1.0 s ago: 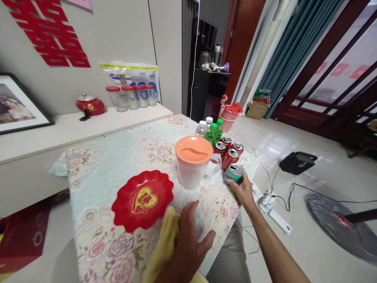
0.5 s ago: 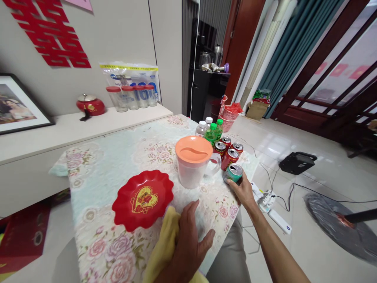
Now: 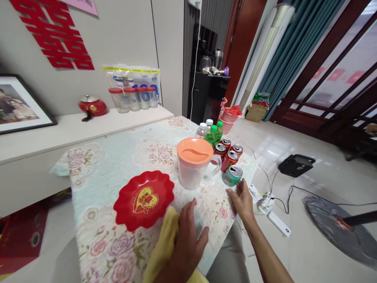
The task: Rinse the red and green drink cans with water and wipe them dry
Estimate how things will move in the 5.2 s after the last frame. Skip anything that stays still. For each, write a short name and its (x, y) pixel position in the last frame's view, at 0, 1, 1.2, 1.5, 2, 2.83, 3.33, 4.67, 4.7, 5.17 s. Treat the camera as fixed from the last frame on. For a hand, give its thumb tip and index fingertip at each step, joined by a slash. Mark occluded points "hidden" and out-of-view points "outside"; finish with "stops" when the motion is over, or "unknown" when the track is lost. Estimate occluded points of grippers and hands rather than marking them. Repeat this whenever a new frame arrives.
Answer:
orange pitcher lid: (195, 151) (195, 151) (195, 151) (195, 151) (195, 151) (193, 151) (192, 154) (180, 209) (177, 212) (109, 178)
left hand: (199, 226)/(194, 204) (150, 225)/(134, 201) (137, 235)/(120, 203) (143, 234)/(116, 202) (149, 231)/(100, 211) (199, 181)/(161, 149) (201, 177)/(180, 155) (164, 201)/(168, 188) (163, 201)/(167, 188) (97, 182)/(93, 176)
right hand: (230, 184)/(235, 177) (174, 230)/(178, 203) (175, 231)/(176, 195) (175, 224)/(171, 200) (175, 227)/(172, 203) (194, 148)/(200, 152) (193, 152)/(200, 152) unknown

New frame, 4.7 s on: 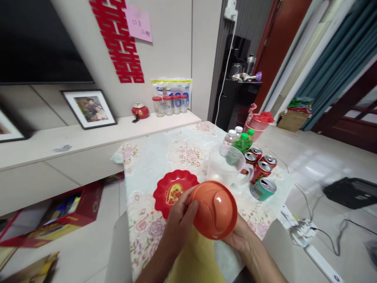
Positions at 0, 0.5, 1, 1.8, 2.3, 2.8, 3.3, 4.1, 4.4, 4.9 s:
orange pitcher lid: (213, 210) (154, 170) (155, 170) (157, 170) (184, 197) (191, 192) stops
green drink can: (263, 189) (263, 189) (263, 189) (263, 189) (263, 189) (263, 189) (263, 188) (256, 192) stops
left hand: (198, 198)/(198, 187) (145, 172)/(141, 167) unknown
right hand: (209, 200)/(202, 205) (219, 209)/(216, 212) (215, 208)/(212, 210) (207, 206)/(206, 211) (207, 209)/(206, 209) (273, 201)/(275, 200) (261, 185)/(268, 180) (246, 193)/(257, 185) stops

